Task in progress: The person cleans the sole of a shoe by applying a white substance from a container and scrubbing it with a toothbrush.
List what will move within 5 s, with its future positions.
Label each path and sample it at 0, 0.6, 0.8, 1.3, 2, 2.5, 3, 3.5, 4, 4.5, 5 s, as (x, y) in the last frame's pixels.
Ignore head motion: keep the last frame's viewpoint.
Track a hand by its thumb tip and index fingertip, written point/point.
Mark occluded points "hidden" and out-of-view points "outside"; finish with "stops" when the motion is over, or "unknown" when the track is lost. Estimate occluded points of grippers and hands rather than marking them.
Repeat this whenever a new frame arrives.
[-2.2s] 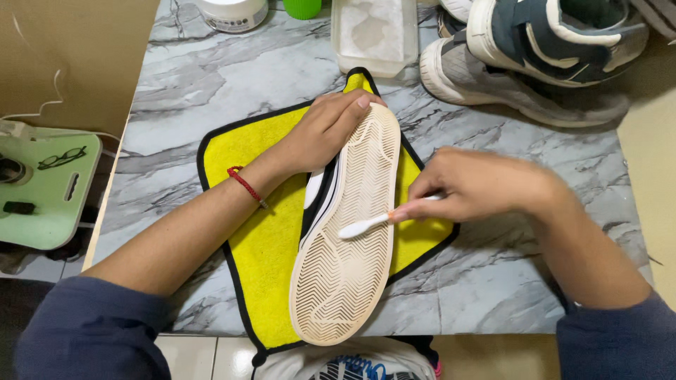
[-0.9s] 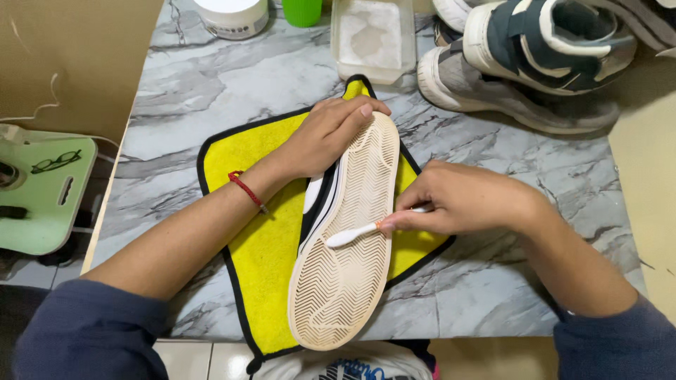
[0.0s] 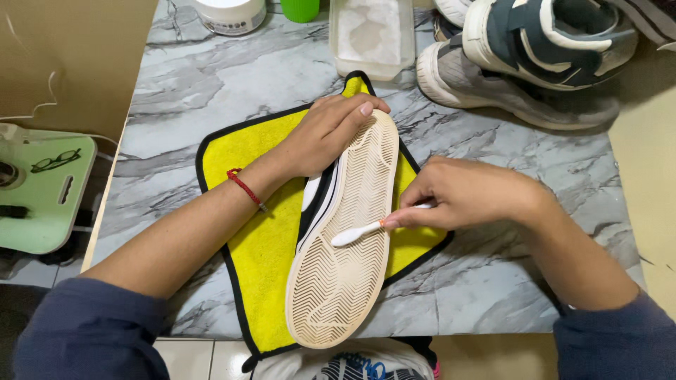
white and orange toothbrush: (381, 224) (391, 206) (402, 191) (397, 191) (398, 181) (397, 177) (386, 177) (396, 161) (390, 156) (397, 144) (400, 130)
right hand: (395, 225)/(415, 235) (401, 207)/(418, 220) (413, 193)/(429, 210) (406, 196)/(422, 209) (406, 187)/(417, 200) (404, 183)/(416, 194) (397, 181)/(411, 192) (402, 162)/(404, 162) (391, 160)/(396, 160) (399, 143)/(408, 144) (399, 130)/(418, 132)

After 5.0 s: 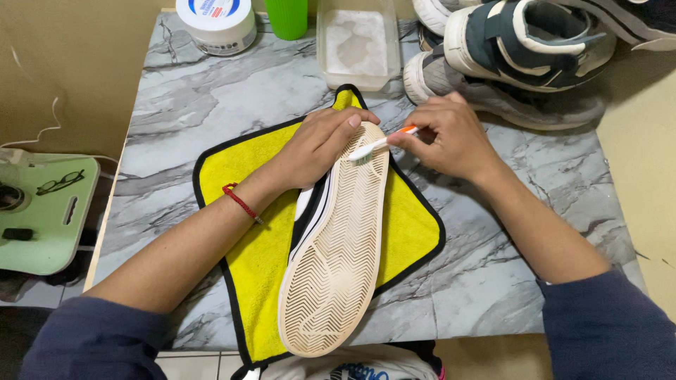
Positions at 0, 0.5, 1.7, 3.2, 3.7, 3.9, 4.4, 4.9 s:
white and orange toothbrush: (389, 139) (388, 147) (398, 140) (398, 156) (388, 170) (382, 176) (386, 169) (387, 181)
right hand: (388, 139)/(407, 140) (385, 150)/(399, 150) (401, 146)/(407, 139) (397, 159)/(412, 147) (388, 175)/(408, 160) (380, 180)/(400, 164) (389, 172)/(406, 156) (385, 185)/(406, 167)

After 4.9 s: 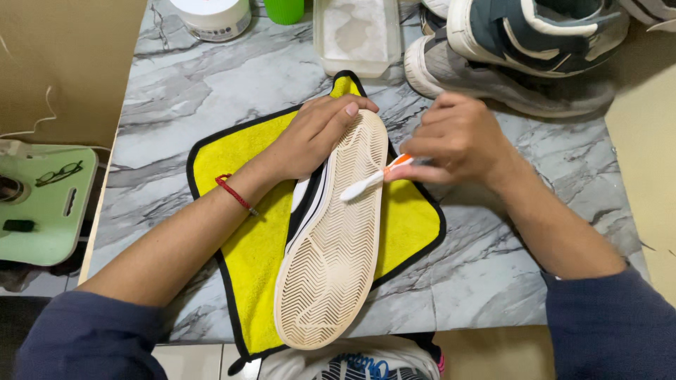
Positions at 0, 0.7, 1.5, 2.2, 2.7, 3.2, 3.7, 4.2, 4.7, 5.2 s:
white and orange toothbrush: (386, 171) (367, 200) (379, 189) (384, 188) (375, 200) (360, 219) (375, 214) (377, 214) (370, 212) (373, 191)
right hand: (384, 175)/(406, 156) (365, 201)/(389, 180) (376, 192)/(400, 170) (382, 188)/(406, 166) (370, 203)/(398, 181) (356, 220)/(384, 195) (370, 213)/(395, 188) (373, 215)/(403, 189) (367, 210)/(390, 185) (373, 194)/(390, 167)

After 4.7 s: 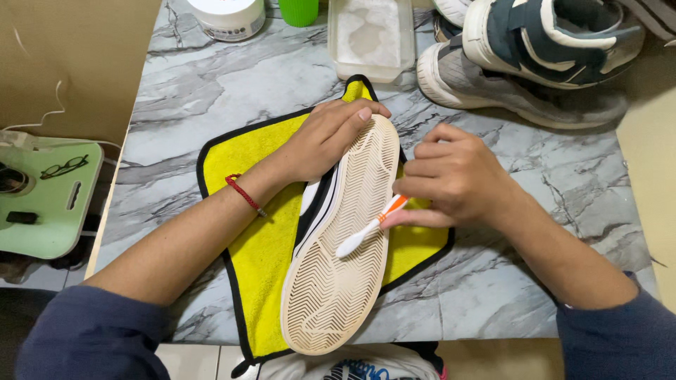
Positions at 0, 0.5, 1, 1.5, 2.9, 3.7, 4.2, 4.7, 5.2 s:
white and orange toothbrush: (380, 220) (384, 198) (368, 206) (364, 213) (378, 208) (387, 177) (394, 161) (391, 162) (395, 157)
right hand: (377, 217)/(401, 193) (384, 201)/(401, 175) (370, 206)/(377, 186) (365, 213)/(374, 195) (379, 209)/(388, 190) (388, 178)/(398, 161) (398, 163)/(408, 147) (395, 166)/(404, 151) (397, 160)/(409, 146)

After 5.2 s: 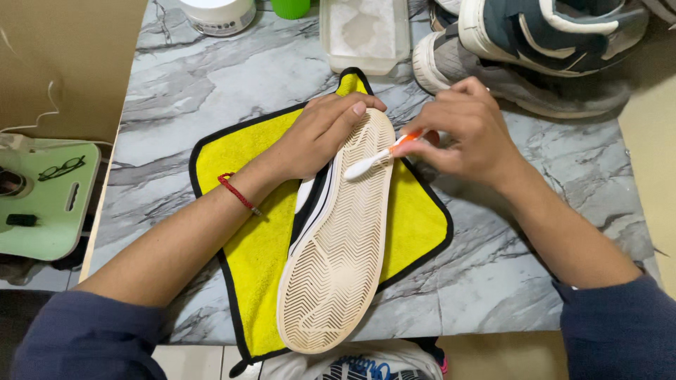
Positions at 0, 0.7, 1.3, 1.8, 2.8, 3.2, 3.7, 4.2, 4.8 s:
white and orange toothbrush: (390, 151) (367, 211) (384, 155) (385, 156) (381, 176) (378, 174) (373, 186) (373, 220) (352, 206)
right hand: (392, 154)/(404, 139) (371, 216)/(378, 189) (386, 159)/(394, 143) (387, 163)/(396, 143) (383, 177)/(395, 160) (379, 173)/(394, 158) (375, 188)/(386, 167) (375, 223)/(383, 202) (354, 208)/(368, 186)

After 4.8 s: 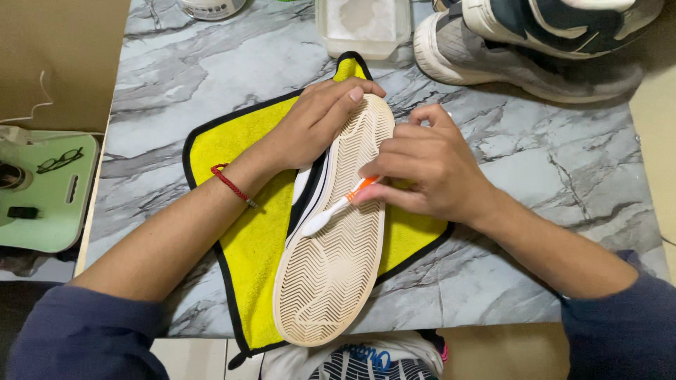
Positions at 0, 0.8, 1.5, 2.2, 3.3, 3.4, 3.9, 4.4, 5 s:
white and orange toothbrush: (350, 197) (354, 201) (358, 202) (375, 188) (393, 158) (378, 187) (384, 164) (384, 161) (391, 154)
right hand: (352, 200)/(366, 177) (357, 206)/(369, 182) (361, 206)/(373, 183) (376, 192)/(390, 165) (390, 158)/(401, 136) (373, 191)/(392, 166) (378, 168)/(398, 150) (382, 171)/(402, 156) (389, 155)/(405, 142)

